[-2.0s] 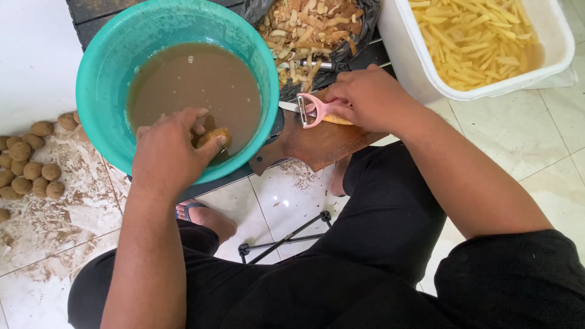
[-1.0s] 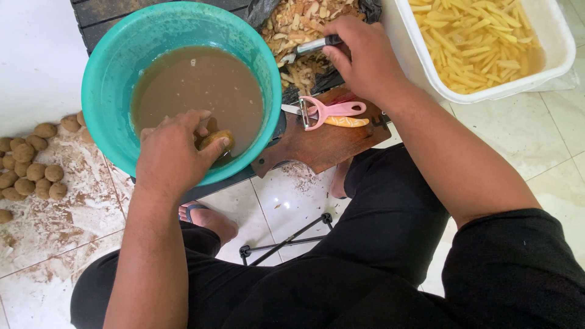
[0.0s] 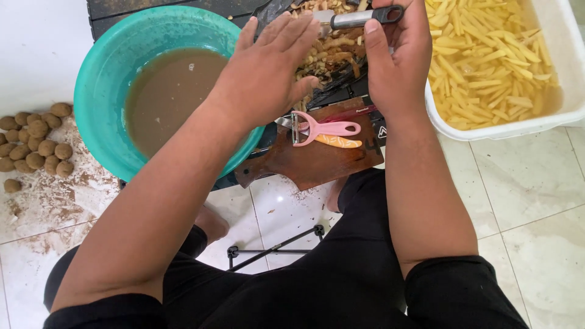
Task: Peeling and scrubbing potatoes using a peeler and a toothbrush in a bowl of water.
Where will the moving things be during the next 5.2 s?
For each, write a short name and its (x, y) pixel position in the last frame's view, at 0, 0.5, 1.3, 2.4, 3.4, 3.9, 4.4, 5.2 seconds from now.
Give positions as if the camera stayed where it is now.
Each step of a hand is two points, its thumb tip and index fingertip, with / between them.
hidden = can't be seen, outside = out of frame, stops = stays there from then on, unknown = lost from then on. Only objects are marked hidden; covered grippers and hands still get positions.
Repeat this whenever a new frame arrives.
steel peeler with black-tipped handle: (349, 19) (369, 43) (316, 140) (314, 148) stops
black plastic bag of peels: (324, 50) (324, 50) (324, 50) (324, 50) (324, 50) (317, 50) stops
left hand: (316, 81)/(316, 24) (276, 60)/(271, 40) (267, 201)/(266, 173) (273, 177)/(255, 143) (277, 177)/(254, 144) (275, 178)/(254, 143) (274, 178)/(254, 149) (270, 183)/(252, 148)
right hand: (372, 20)/(374, 7) (399, 39)/(398, 28) (351, 129)/(350, 122) (345, 148)/(349, 137) (314, 110)/(313, 100) (310, 95)/(315, 102) (302, 63)/(305, 64) (295, 112)/(291, 101)

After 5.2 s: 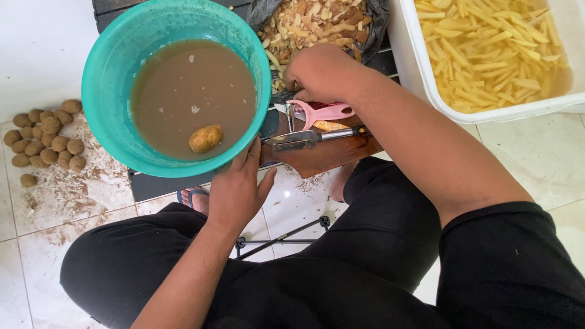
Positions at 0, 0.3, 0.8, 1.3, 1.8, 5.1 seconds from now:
left hand: (274, 169)/(255, 135) (277, 167)/(259, 145) (280, 166)/(259, 128) stops
right hand: (298, 100)/(294, 89) (299, 93)/(301, 96) (316, 45)/(319, 50) (341, 40)/(345, 47) (343, 63)/(342, 65) outside

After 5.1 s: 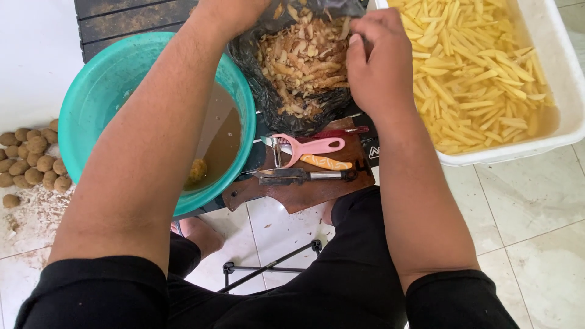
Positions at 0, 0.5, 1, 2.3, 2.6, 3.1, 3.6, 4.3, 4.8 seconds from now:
wet yellow-brown potato: (197, 170) (197, 170) (197, 170) (178, 153) (177, 152) (175, 149) (173, 147) (181, 164) (176, 154)
pink Y-shaped peeler: (306, 147) (306, 147) (306, 147) (300, 148) (298, 147) (359, 121) (351, 117) stops
red toothbrush: (333, 133) (333, 133) (333, 133) (333, 133) (333, 133) (333, 133) (317, 129) (304, 112) (219, 125)
right hand: (355, 35)/(350, 25) (354, 36)/outside (324, 74)/(325, 81) (312, 153)/(312, 138) (318, 152)/(319, 139) (367, 136)/(375, 138) (332, 139)/(330, 127) (306, 132)/(307, 121) (230, 125)/(233, 127)

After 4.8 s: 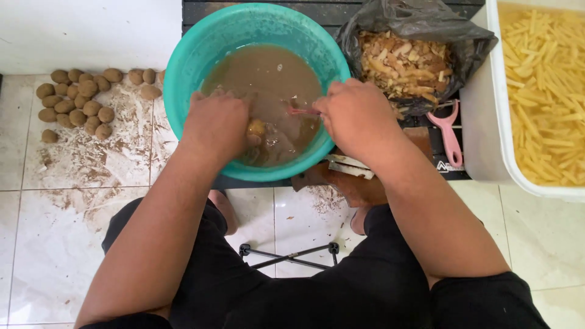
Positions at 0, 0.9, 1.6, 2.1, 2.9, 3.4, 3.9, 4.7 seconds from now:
wet yellow-brown potato: (254, 131) (254, 125) (252, 127) (252, 124) (257, 133) (258, 148) (257, 144) (267, 147)
steel peeler with black-tipped handle: (358, 168) (369, 171) (352, 135) hidden hidden hidden hidden (348, 113)
red toothbrush: (306, 111) (296, 120) hidden hidden hidden hidden hidden hidden
left hand: (260, 142)/(244, 118) (258, 141)/(245, 117) (257, 138)/(240, 116) (258, 137)/(242, 111) (261, 141)/(252, 125) (262, 149)/(254, 136) (263, 150)/(256, 133) (260, 123)/(252, 112)
right hand: (326, 113)/(325, 116) (383, 185)/(383, 170) (355, 140)/(362, 136) (351, 105)/(355, 108) (397, 156)/(400, 150) (428, 147)/(424, 142) (400, 149)/(389, 146) (441, 152)/(422, 143)

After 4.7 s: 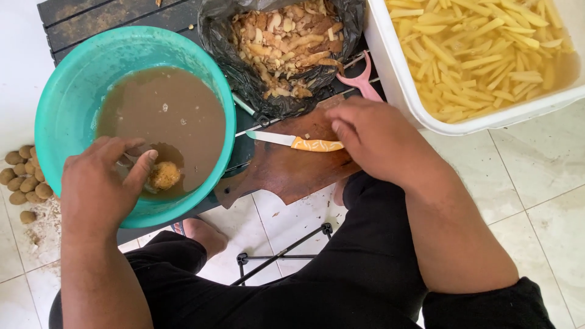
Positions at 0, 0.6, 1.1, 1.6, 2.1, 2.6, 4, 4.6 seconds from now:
wet yellow-brown potato: (165, 175) (165, 175) (165, 175) (165, 175) (165, 175) (165, 175) (83, 133) (69, 134)
red toothbrush: hidden hidden hidden hidden hidden (171, 151) (166, 125) (121, 132)
orange-handled paring knife: (295, 142) (290, 139) (327, 149) stops
left hand: (151, 155)/(141, 146) (146, 154)/(139, 148) (159, 165)/(147, 150) (184, 139)/(182, 124) (153, 141)/(160, 141) (161, 161)/(149, 162) (75, 139)/(69, 116) (37, 123)/(76, 119)
right hand: (336, 123)/(322, 117) (299, 150)/(295, 143) (254, 172)/(237, 149) (257, 174)/(243, 157) (257, 161)/(247, 145) (183, 157)/(166, 139) (187, 131)/(191, 125) (169, 144)/(142, 118)

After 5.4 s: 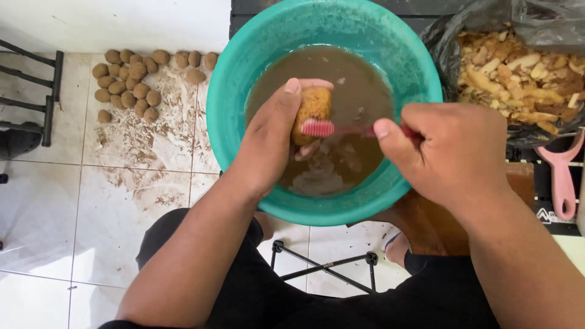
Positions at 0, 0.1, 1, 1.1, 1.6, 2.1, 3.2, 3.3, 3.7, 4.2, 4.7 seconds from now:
wet yellow-brown potato: (311, 114) (308, 112) (304, 118) (300, 118) (298, 113) (293, 103) (272, 109) (271, 110) (273, 114) (293, 113) (297, 115)
red toothbrush: (358, 130) (366, 116) (349, 135) (366, 114) (355, 118) (352, 100) (329, 118) (325, 117) (325, 112) (336, 115) (337, 118)
left hand: (293, 80)/(333, 91) (292, 79)/(334, 95) (286, 85)/(327, 102) (283, 87)/(323, 98) (280, 98)/(300, 74) (302, 122)/(280, 76) (283, 133)/(275, 72) (287, 131)/(275, 74) (288, 127)/(276, 78) (315, 128)/(295, 90) (319, 130)/(289, 82)
right hand: (389, 117)/(426, 149) (391, 121)/(431, 146) (370, 126)/(414, 148) (382, 121)/(421, 144) (378, 115)/(418, 147) (390, 125)/(381, 80) (376, 146)/(355, 116) (365, 148)/(343, 120) (359, 143)/(344, 111) (355, 149)/(345, 115) (355, 149)/(344, 112)

